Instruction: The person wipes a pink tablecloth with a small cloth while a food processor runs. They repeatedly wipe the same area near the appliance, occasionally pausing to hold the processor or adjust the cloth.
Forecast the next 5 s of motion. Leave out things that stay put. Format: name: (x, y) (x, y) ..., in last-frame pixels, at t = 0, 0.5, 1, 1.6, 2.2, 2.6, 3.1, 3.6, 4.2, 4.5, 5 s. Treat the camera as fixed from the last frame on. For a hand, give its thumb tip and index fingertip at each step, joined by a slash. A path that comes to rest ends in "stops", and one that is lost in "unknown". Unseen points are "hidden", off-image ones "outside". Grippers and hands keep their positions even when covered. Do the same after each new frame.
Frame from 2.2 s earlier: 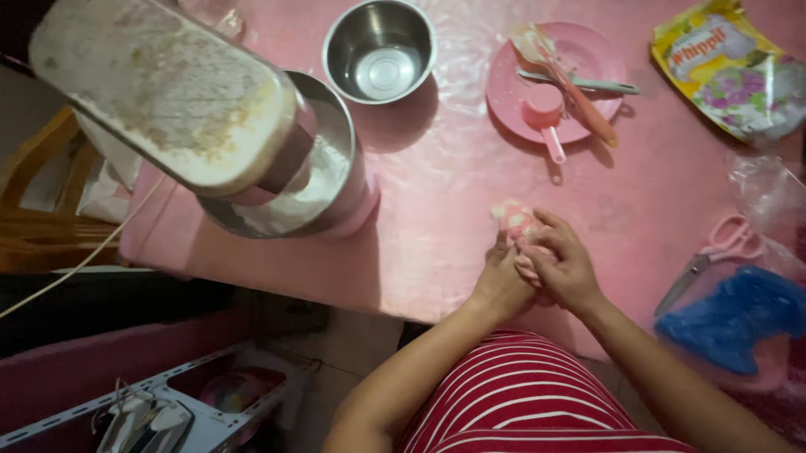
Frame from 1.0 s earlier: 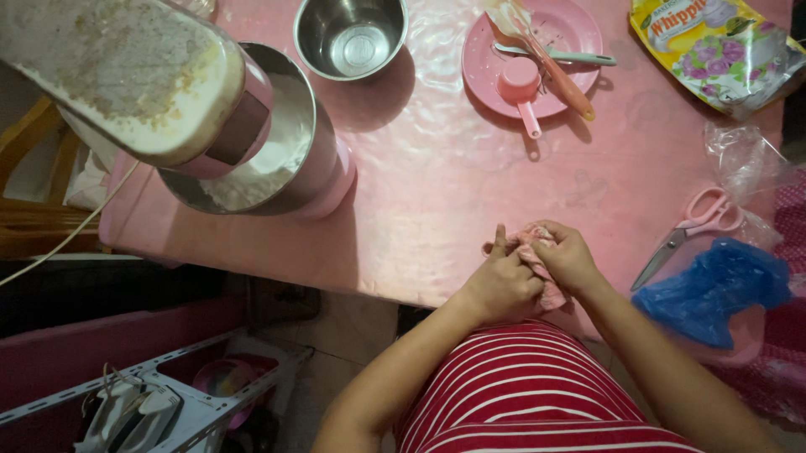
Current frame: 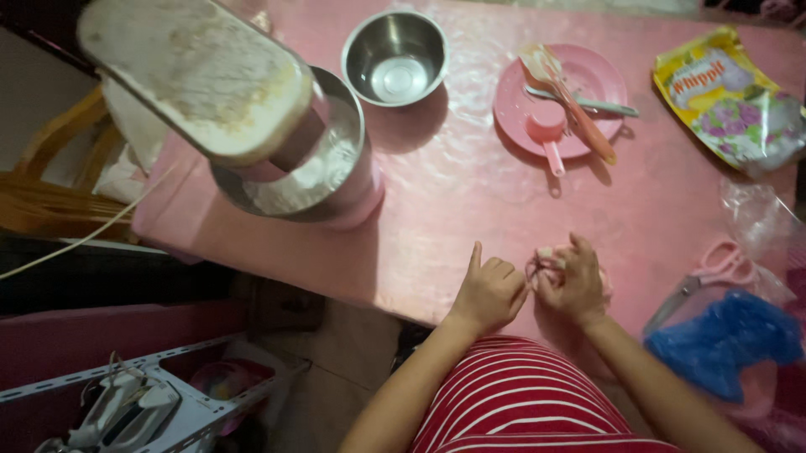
small pink and white cloth: (562, 271) (544, 257) (528, 236) stops
left hand: (530, 286)/(518, 285) (463, 229)/(451, 194) (415, 213)/(377, 168) (405, 214)/(381, 175) stops
right hand: (540, 272)/(558, 250) (514, 247)/(517, 243) (502, 230)/(503, 223) stops

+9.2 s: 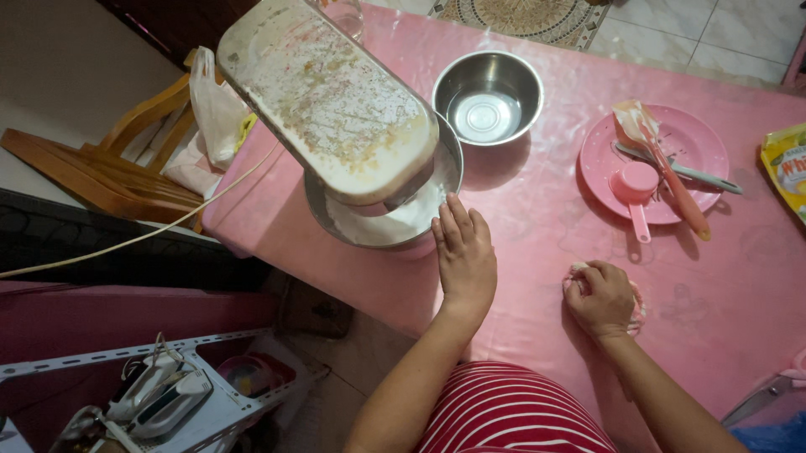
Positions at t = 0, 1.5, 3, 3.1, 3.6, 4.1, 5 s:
small pink and white cloth: (604, 294) (604, 295) (608, 294) (607, 294) (634, 326) (680, 344) (683, 344)
right hand: (577, 283)/(578, 277) (576, 283)/(579, 278) (579, 283)/(581, 276) (580, 283)/(580, 276) (599, 314)/(604, 303) (645, 325)/(654, 318) (650, 325)/(656, 317)

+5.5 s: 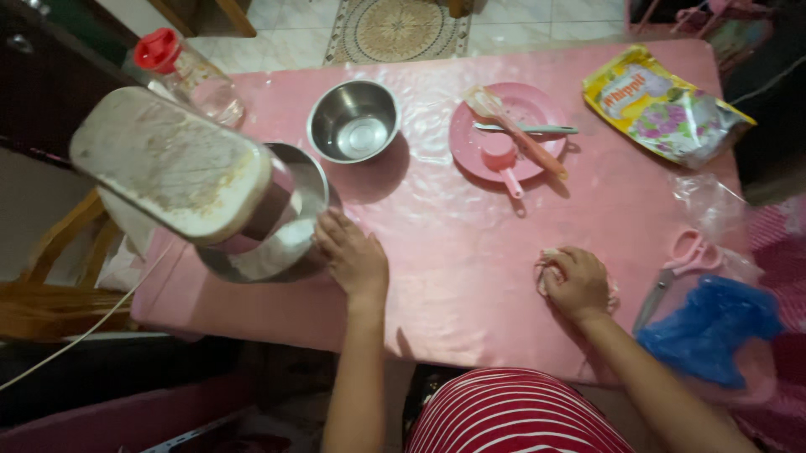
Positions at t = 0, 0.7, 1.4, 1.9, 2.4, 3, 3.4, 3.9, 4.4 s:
small pink and white cloth: (576, 277) (563, 275) (559, 264) stops
left hand: (370, 238)/(332, 211) (367, 234)/(329, 213) (377, 247)/(350, 217) (381, 250)/(353, 221) stops
right hand: (547, 269)/(549, 262) (545, 266)/(544, 258) (543, 252)/(547, 246) stops

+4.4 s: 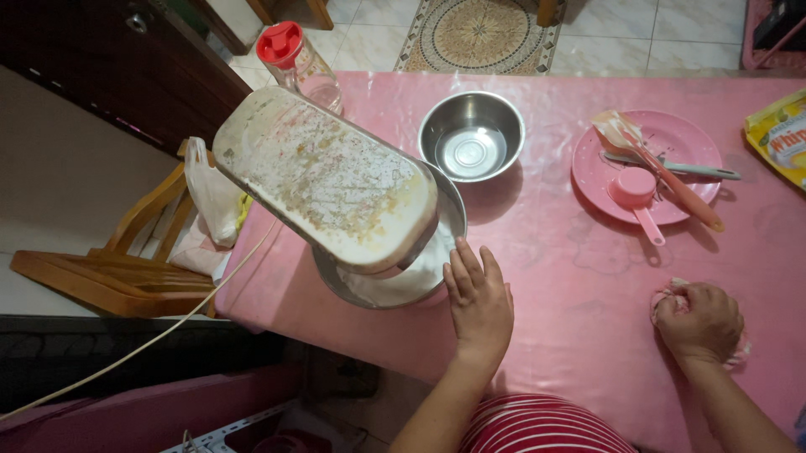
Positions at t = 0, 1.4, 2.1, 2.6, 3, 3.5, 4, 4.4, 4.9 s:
small pink and white cloth: (696, 318) (694, 321) (686, 322) (629, 344) (630, 337) (620, 302) stops
left hand: (505, 285)/(483, 249) (505, 286)/(483, 250) (501, 280)/(478, 252) (494, 284)/(480, 257) (490, 285)/(482, 260) stops
right hand: (677, 300)/(680, 295) (674, 302)/(678, 298) (664, 307)/(663, 294) (612, 359)/(612, 325) (612, 335)/(613, 319) (604, 302)/(599, 288) stops

